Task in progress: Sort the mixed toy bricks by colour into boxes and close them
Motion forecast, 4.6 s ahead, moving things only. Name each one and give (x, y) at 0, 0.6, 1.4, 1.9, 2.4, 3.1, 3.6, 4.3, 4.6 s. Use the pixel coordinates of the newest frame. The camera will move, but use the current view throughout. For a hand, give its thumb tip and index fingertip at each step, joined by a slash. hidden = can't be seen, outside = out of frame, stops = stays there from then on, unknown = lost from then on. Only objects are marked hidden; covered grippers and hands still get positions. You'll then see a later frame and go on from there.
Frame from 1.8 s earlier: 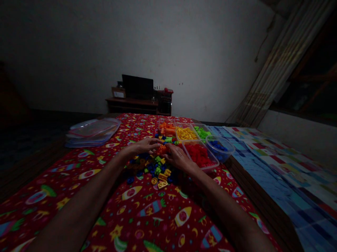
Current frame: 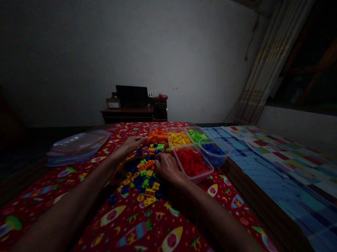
handful of orange bricks: (147, 140) (155, 133) hidden hidden hidden hidden hidden hidden hidden
small orange brick: hidden hidden (142, 147) (152, 123) hidden hidden hidden hidden hidden
left hand: (151, 138)/(147, 144) (156, 132)/(152, 138) (144, 152)/(140, 153) (157, 121)/(153, 127) (138, 153)/(138, 152) (141, 162)/(145, 161) (137, 164)/(144, 162) (142, 165)/(139, 168) (141, 160)/(136, 164)
right hand: (157, 160)/(155, 158) (157, 168)/(157, 166) (158, 168)/(158, 167) (158, 168)/(158, 167) (158, 168)/(157, 168) (155, 171)/(152, 172) (155, 178)/(152, 175) (156, 171)/(155, 168) (155, 173)/(153, 171)

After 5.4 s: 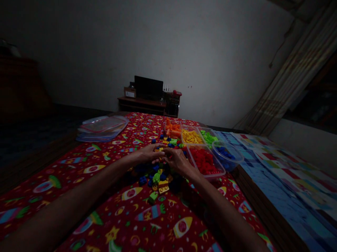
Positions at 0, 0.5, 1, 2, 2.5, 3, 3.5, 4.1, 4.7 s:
handful of yellow bricks: (161, 150) (165, 154) (186, 133) hidden hidden hidden hidden hidden hidden
handful of yellow bricks: hidden hidden hidden hidden hidden (158, 153) (160, 152) (168, 146) (158, 152)
left hand: (167, 153)/(167, 148) (166, 142)/(166, 138) (156, 135)/(157, 135) (143, 156)/(149, 156) (151, 159)/(157, 155) (152, 154)/(151, 155) (154, 149)/(153, 150) (136, 162)/(141, 157) (145, 151)/(148, 152)
right hand: (165, 158)/(161, 155) (164, 158)/(160, 151) (186, 134)/(186, 131) (155, 162)/(154, 160) (163, 156)/(163, 158) (162, 155)/(161, 157) (160, 154)/(161, 155) (170, 146)/(168, 146) (160, 154)/(160, 154)

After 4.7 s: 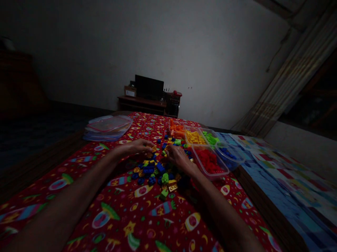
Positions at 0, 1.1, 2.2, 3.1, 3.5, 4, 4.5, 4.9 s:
pile of mixed toy bricks: (160, 169) (160, 169) (174, 159) (175, 161) (169, 159) stops
handful of yellow bricks: (165, 152) (171, 149) (189, 136) hidden hidden hidden hidden hidden
left hand: (154, 151)/(155, 151) (159, 157)/(155, 159) (184, 178)/(188, 168) (166, 158)/(169, 146) (154, 168)/(155, 154) (166, 152)/(168, 148) (168, 149)/(168, 143) (171, 146)/(173, 142)
right hand: (167, 153)/(167, 154) (172, 148)/(170, 147) (187, 135)/(186, 131) (185, 155)/(180, 152) (174, 158)/(169, 157) (173, 159)/(173, 160) (173, 159)/(171, 157) (171, 149)/(169, 144)

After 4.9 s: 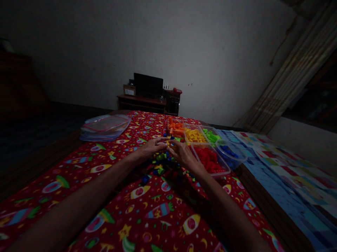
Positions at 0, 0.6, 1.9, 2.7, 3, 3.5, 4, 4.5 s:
handful of yellow bricks: (168, 145) (185, 145) (182, 133) hidden hidden hidden hidden hidden
left hand: (169, 145)/(171, 141) (163, 147)/(164, 146) (161, 158)/(165, 157) (152, 152)/(154, 152) (163, 148)/(158, 153) (155, 158)/(160, 157) (157, 157)/(158, 158) (166, 150)/(163, 153)
right hand: (168, 148)/(166, 143) (183, 146)/(183, 149) (182, 134)/(178, 134) (165, 157)/(162, 154) (160, 152)/(160, 146) (168, 152)/(168, 151) (164, 158)/(166, 158) (165, 153)/(167, 150)

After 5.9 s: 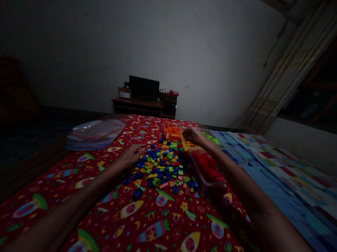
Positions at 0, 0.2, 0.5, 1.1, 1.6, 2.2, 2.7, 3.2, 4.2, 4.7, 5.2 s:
pile of mixed toy bricks: (161, 167) (163, 167) (159, 168) (156, 169) (152, 174) (149, 170) (145, 173) (150, 173) stops
handful of yellow bricks: hidden hidden hidden hidden hidden hidden hidden hidden (159, 151) (155, 148) (191, 137)
left hand: (146, 149)/(147, 147) (151, 152)/(153, 147) (147, 148)/(149, 144) (166, 141)/(166, 143) (156, 148)/(160, 148) (142, 150)/(148, 148) (146, 157)/(150, 154) (151, 159)/(151, 161) (150, 160)/(151, 155) (148, 146)/(148, 146) (140, 149)/(141, 150)
right hand: (187, 136)/(185, 138) (174, 145)/(172, 146) (171, 149)/(167, 147) (172, 147)/(170, 146) (175, 151)/(168, 148) (168, 153)/(168, 153) (168, 161)/(164, 159) (159, 153)/(158, 153) (159, 155)/(155, 149) (160, 149)/(157, 145) (190, 130)/(190, 128)

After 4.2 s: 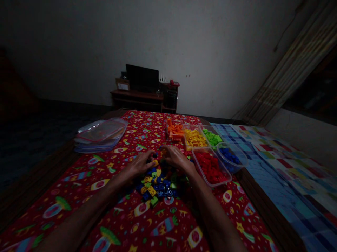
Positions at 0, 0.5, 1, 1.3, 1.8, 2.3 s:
handful of yellow bricks: (164, 153) (160, 151) (194, 137) hidden hidden hidden
left hand: (156, 162)/(156, 155) (154, 150)/(154, 148) (146, 152)/(146, 151) (147, 156)/(149, 154) (150, 159)/(153, 157) (155, 163)/(158, 159)
right hand: (164, 156)/(160, 151) (165, 152)/(162, 147) (193, 130)/(193, 127) (167, 158)/(168, 157) (167, 151)/(165, 150) (163, 151)/(162, 152)

